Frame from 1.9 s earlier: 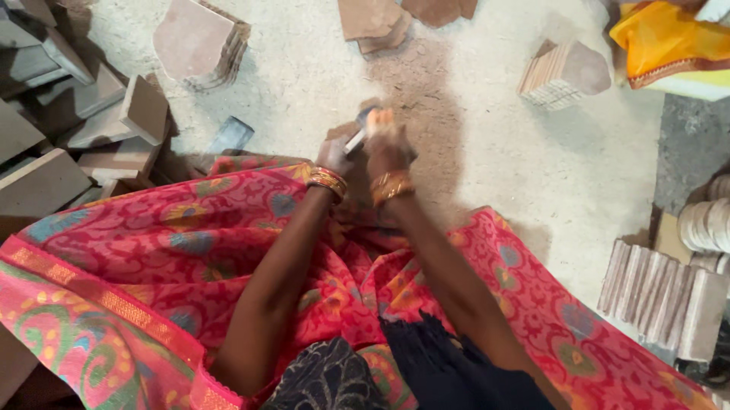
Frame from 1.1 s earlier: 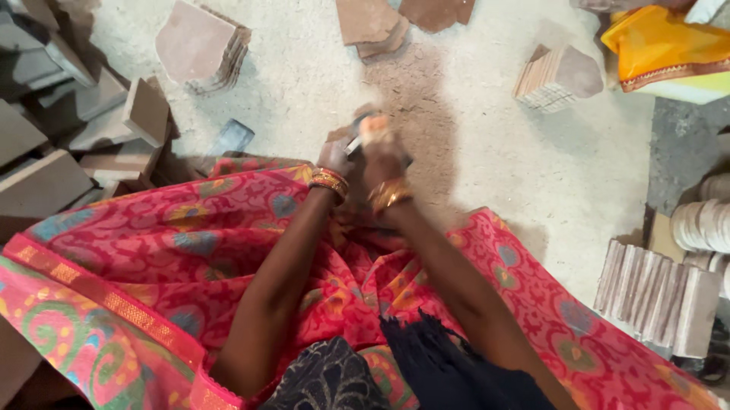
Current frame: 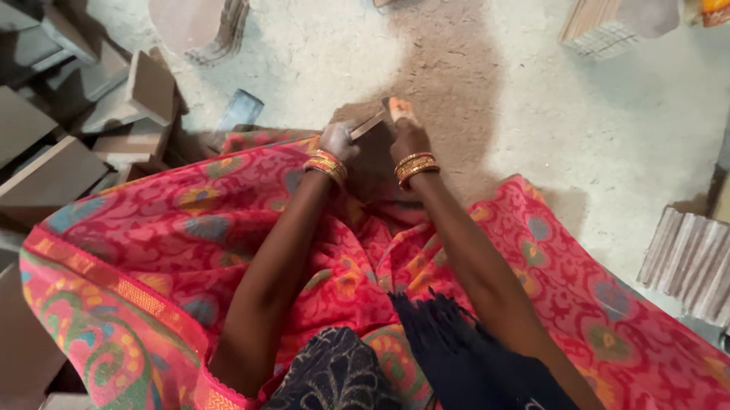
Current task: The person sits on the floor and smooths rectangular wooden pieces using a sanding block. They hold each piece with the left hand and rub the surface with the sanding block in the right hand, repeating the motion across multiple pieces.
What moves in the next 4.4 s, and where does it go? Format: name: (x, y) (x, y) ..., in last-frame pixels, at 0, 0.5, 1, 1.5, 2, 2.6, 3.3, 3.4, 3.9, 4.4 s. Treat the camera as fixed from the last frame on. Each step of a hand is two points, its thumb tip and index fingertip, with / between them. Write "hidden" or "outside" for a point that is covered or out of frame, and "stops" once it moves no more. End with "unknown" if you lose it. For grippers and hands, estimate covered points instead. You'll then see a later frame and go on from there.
thin beige tile piece: (367, 126) (354, 137) (355, 134) (357, 126) (358, 139) (354, 140) (357, 124) (353, 125) (349, 136) (349, 137)
grey sanding block: (391, 117) (365, 126) (362, 127) (388, 127) (368, 114) (368, 143) (404, 128) (389, 132) (364, 124) (369, 137)
right hand: (392, 141)/(387, 139) (378, 139)/(370, 102) (378, 139)/(369, 107) (383, 134)/(386, 128) (358, 121)/(380, 111) (360, 120)/(376, 114) (383, 141)/(410, 124) (376, 139)/(404, 115) (362, 134)/(374, 115) (364, 125)/(375, 99)

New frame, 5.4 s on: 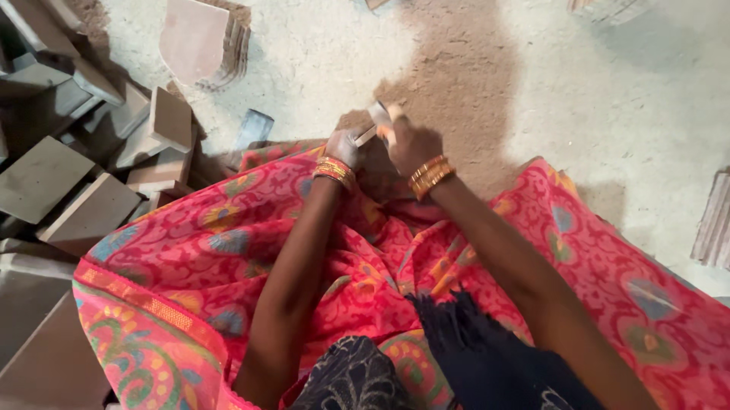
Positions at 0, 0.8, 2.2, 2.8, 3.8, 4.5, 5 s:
thin beige tile piece: (366, 136) (371, 130) (373, 128) (381, 129) (386, 128) (379, 120) (374, 125)
grey sanding block: (383, 124) (392, 152) (392, 115) (395, 120) (399, 126) (411, 107) (398, 122)
left hand: (372, 140)/(377, 128) (368, 138)/(369, 139) (377, 140)/(381, 121) (375, 144)/(375, 137) (386, 134)/(392, 118) (371, 136)/(377, 116) (378, 136)/(386, 115)
right hand: (384, 121)/(395, 99) (390, 139)/(400, 122) (391, 116)/(403, 96) (391, 115)/(402, 97) (394, 124)/(407, 100) (397, 106)/(422, 96) (393, 109)/(408, 94)

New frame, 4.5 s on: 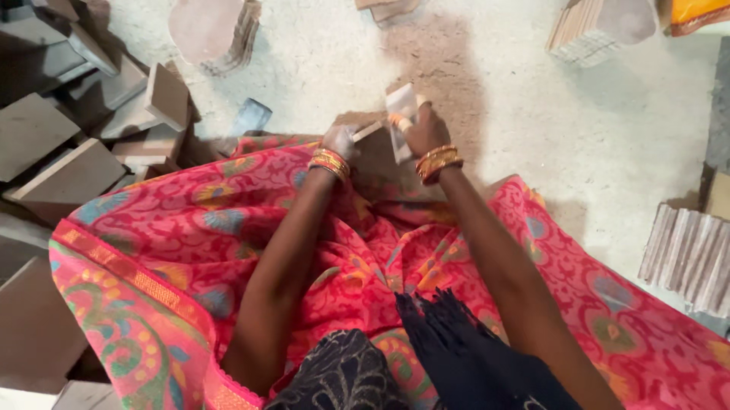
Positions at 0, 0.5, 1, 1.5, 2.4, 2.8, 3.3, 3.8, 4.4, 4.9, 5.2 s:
thin beige tile piece: (368, 131) (364, 134) (365, 129) (357, 116) (350, 131) (343, 124) (337, 128) (337, 130) stops
grey sanding block: (401, 121) (388, 133) (409, 124) (392, 111) (371, 118) (365, 110) (369, 121) (364, 128) (374, 119) (367, 111) (366, 125)
left hand: (359, 145)/(367, 126) (367, 145)/(376, 126) (359, 142)/(362, 127) (351, 124)/(353, 122) (342, 148)/(343, 138) (331, 138)/(329, 132) (331, 141)/(326, 137) (335, 139)/(328, 139) (327, 146)/(321, 141) stops
right hand: (389, 117)/(412, 111) (384, 121)/(399, 109) (392, 123)/(415, 110) (396, 133)/(397, 121) (381, 138)/(379, 105) (370, 120)/(372, 95) (365, 122)/(380, 123) (365, 125)/(375, 122) (372, 117)/(382, 118) (368, 115)/(378, 114) (368, 119)/(376, 111)

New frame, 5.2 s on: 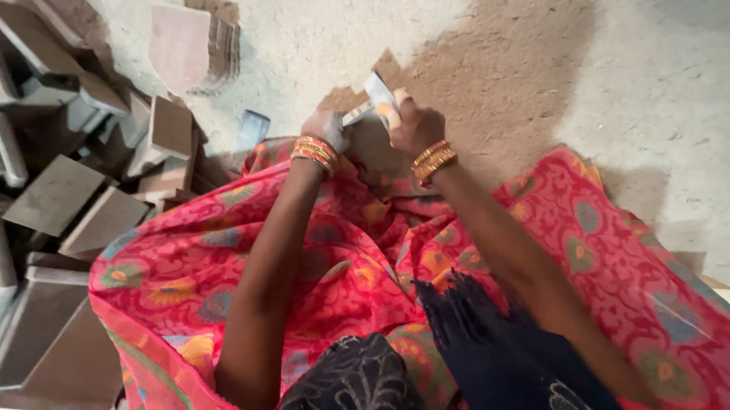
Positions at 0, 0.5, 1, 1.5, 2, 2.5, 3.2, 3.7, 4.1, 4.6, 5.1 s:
thin beige tile piece: (358, 114) (367, 106) (368, 107) (370, 107) (375, 101) (383, 98) (390, 88) (393, 81) (388, 82) (386, 84) (375, 97)
grey sanding block: (382, 102) (404, 113) (386, 87) (388, 95) (392, 97) (393, 81) (394, 83) (412, 66) (390, 59) (411, 51) (379, 69)
left hand: (350, 129)/(347, 123) (356, 121)/(351, 120) (356, 126)/(352, 122) (359, 127)/(358, 119) (377, 113)/(365, 111) (388, 98)/(376, 80) (383, 101)/(379, 77) (379, 98)/(376, 79) (390, 94)/(383, 77) (384, 93)/(377, 96) (383, 95)/(376, 98)
right hand: (382, 96)/(392, 85) (401, 117)/(418, 114) (389, 95)/(400, 89) (384, 87)/(399, 83) (391, 89)/(408, 86) (402, 91)/(408, 80) (402, 93)/(409, 67) (402, 64)/(422, 53) (396, 75)/(411, 68) (402, 57)/(424, 50) (383, 81)/(390, 61)

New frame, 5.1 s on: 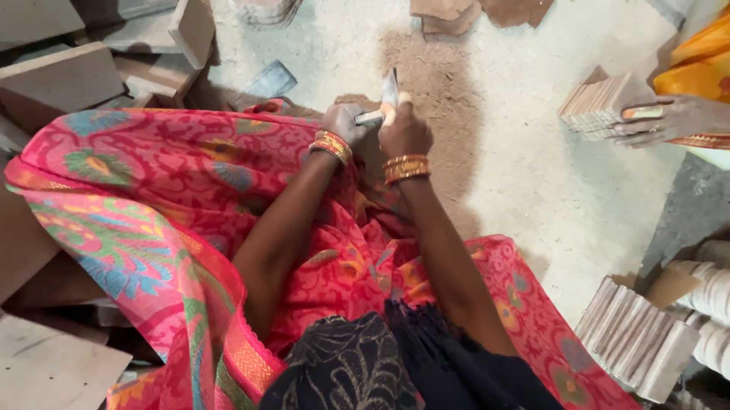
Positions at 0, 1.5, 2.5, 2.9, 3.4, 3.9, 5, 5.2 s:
thin beige tile piece: (370, 117) (378, 121) (378, 117) (363, 124) (357, 128) (359, 132) (376, 122) (374, 123)
grey sanding block: (390, 98) (392, 100) (404, 116) (380, 126) (401, 118) (383, 119) (415, 110) (408, 140)
left hand: (378, 119)/(369, 119) (376, 137)/(383, 119) (368, 128)/(359, 122) (349, 136)/(349, 131) (338, 138)/(337, 133) (349, 140)/(352, 133) (370, 134)/(362, 121) (365, 135)/(355, 128)
right hand: (389, 108)/(401, 97) (389, 114)/(399, 108) (397, 140)/(399, 137) (382, 148)/(379, 140) (395, 121)/(407, 103) (390, 118)/(404, 115) (412, 97)/(423, 97) (409, 128)/(418, 124)

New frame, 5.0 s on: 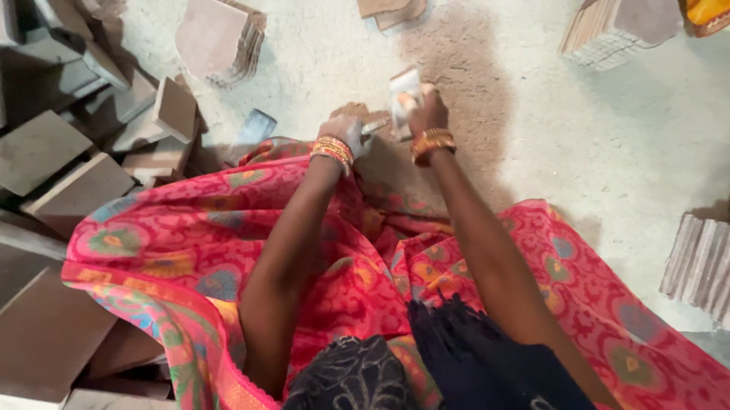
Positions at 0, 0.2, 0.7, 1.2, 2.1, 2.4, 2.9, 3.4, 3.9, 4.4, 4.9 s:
thin beige tile piece: (374, 125) (373, 127) (370, 126) (352, 126) (366, 126) (363, 128) (369, 126) (364, 131) (357, 128) (367, 126) (368, 123)
grey sanding block: (405, 102) (405, 134) (398, 106) (374, 112) (386, 108) (382, 134) (386, 136) (375, 107) (371, 105) (377, 110) (379, 115)
left hand: (371, 139)/(361, 129) (367, 141)/(357, 138) (373, 135)/(365, 120) (357, 127)/(360, 118) (369, 134)/(364, 134) (364, 135)/(361, 133) (371, 131)/(368, 130) (361, 131)/(364, 130) (366, 130)/(366, 128) (369, 133)/(365, 126) (371, 134)/(369, 126)
right hand: (397, 91)/(409, 87) (400, 123)/(410, 116) (394, 105)/(407, 101) (377, 131)/(380, 122) (387, 114)/(389, 88) (376, 140)/(393, 132) (382, 137)/(397, 130) (381, 115)/(389, 106) (373, 108)/(386, 99) (384, 115)/(389, 98) (383, 108)/(391, 92)

